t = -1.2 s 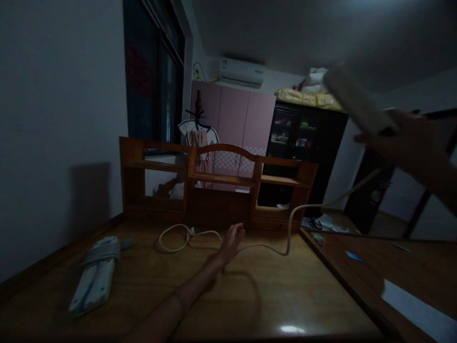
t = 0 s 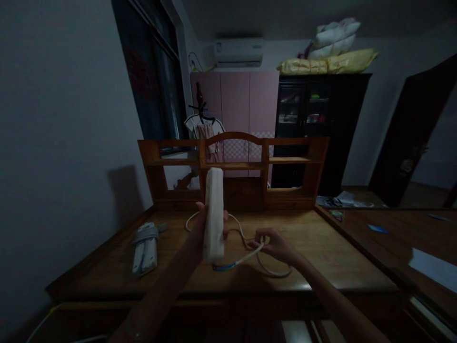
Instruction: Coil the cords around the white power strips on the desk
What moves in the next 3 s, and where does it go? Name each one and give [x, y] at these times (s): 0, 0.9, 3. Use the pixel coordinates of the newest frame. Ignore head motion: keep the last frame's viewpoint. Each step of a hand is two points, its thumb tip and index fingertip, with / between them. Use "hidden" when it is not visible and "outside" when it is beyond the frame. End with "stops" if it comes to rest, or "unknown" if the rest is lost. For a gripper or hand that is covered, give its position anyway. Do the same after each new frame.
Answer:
white power strip with cream cord: [214, 214] [232, 274] [216, 233]
left hand: [205, 202]/[223, 211] [257, 277]/[262, 312] [217, 214]/[226, 221]
right hand: [252, 243]/[259, 247] [253, 250]/[248, 242] [272, 226]/[276, 232]

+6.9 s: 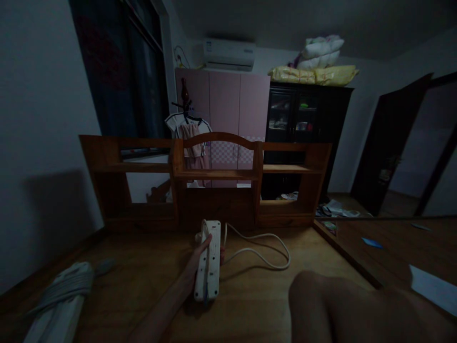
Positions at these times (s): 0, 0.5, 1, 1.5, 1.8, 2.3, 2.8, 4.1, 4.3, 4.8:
white power strip with cream cord: [208, 260] [209, 261] [208, 260] [207, 257] [194, 246] [174, 246] [206, 265] [215, 259] [213, 259] [211, 254]
left hand: [212, 239]/[221, 249] [212, 238]/[221, 247] [211, 238]/[221, 249] [209, 235]/[219, 245] [197, 225]/[207, 233] [175, 226]/[190, 229] [206, 239]/[221, 252] [216, 233]/[229, 245] [214, 230]/[227, 241] [222, 235]/[222, 233]

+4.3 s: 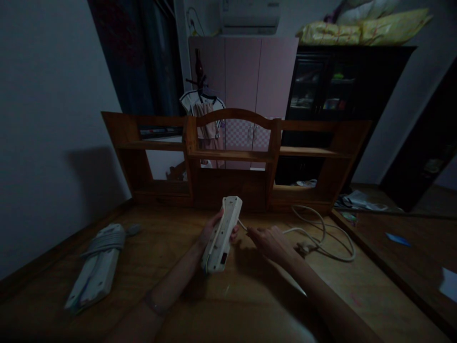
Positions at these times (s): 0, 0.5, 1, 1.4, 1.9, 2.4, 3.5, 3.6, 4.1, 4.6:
white power strip with cream cord: [223, 234] [222, 230] [228, 226] [245, 249] [248, 229] [222, 225] [237, 235] [240, 239] [258, 268] [243, 228]
left hand: [224, 209]/[237, 221] [232, 214]/[233, 212] [233, 229]/[234, 213] [250, 260]/[263, 241] [251, 239]/[247, 220] [226, 210]/[223, 203] [243, 241]/[246, 222] [248, 249]/[250, 232] [262, 286]/[262, 262] [250, 241]/[240, 215]
right hand: [251, 236]/[250, 234] [257, 228]/[255, 228] [252, 234]/[257, 238] [268, 226]/[276, 238] [263, 218]/[266, 238] [255, 229]/[258, 229] [254, 235]/[259, 238] [259, 232]/[265, 238] [264, 228]/[274, 246] [260, 227]/[259, 229]

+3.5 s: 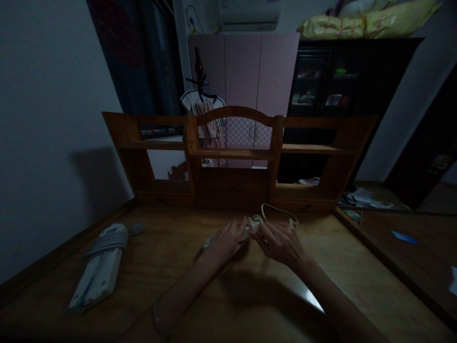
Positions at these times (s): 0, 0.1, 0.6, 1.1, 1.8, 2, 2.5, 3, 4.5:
white power strip with cream cord: [239, 233] [242, 238] [261, 267] [246, 226] [229, 237] [229, 241] [238, 248] [248, 257] [226, 211]
left hand: [245, 240]/[248, 220] [250, 248]/[253, 231] [266, 285]/[265, 261] [252, 240]/[242, 214] [234, 214]/[243, 228] [238, 218]/[244, 229] [250, 232]/[253, 231] [262, 279]/[258, 254] [238, 219]/[225, 207]
right hand: [256, 234]/[262, 237] [261, 231]/[268, 237] [267, 226]/[277, 245] [262, 226]/[261, 228] [260, 235]/[267, 240] [258, 240]/[267, 247] [256, 243]/[262, 249] [257, 248]/[263, 255] [266, 255]/[253, 239]

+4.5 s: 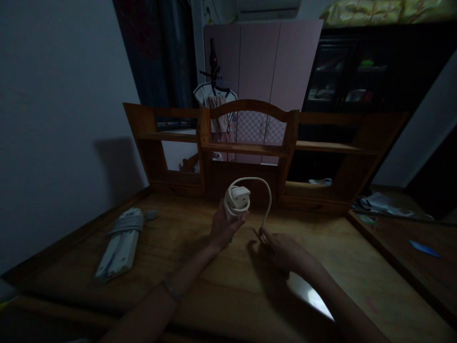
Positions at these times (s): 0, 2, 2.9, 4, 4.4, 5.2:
white power strip with cream cord: [236, 204] [247, 245] [232, 227] [249, 212] [248, 215] [252, 217]
left hand: [248, 213]/[235, 200] [258, 225]/[263, 238] [243, 210]/[243, 217] [257, 229]/[248, 199] [250, 220]/[248, 194] [256, 229]/[248, 199]
right hand: [273, 250]/[260, 233] [264, 233]/[265, 239] [262, 228]/[268, 231] [260, 237]/[262, 239] stops

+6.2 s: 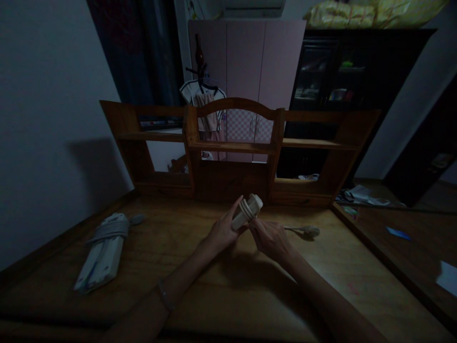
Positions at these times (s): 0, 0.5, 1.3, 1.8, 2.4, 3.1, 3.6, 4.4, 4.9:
white power strip with cream cord: [243, 215] [244, 223] [253, 244] [264, 265] [261, 238] [227, 223] [232, 224] stops
left hand: [249, 226]/[241, 198] [248, 235]/[242, 209] [262, 260]/[259, 233] [263, 280]/[266, 253] [264, 255]/[258, 224] [225, 206]/[236, 219] [232, 209]/[242, 224] stops
right hand: [252, 228]/[252, 230] [251, 228]/[257, 231] [277, 220]/[283, 230] [261, 221]/[271, 235] [256, 220]/[259, 229] [255, 225]/[253, 224] [265, 216]/[271, 217] [260, 224]/[263, 227] [259, 225]/[262, 227]

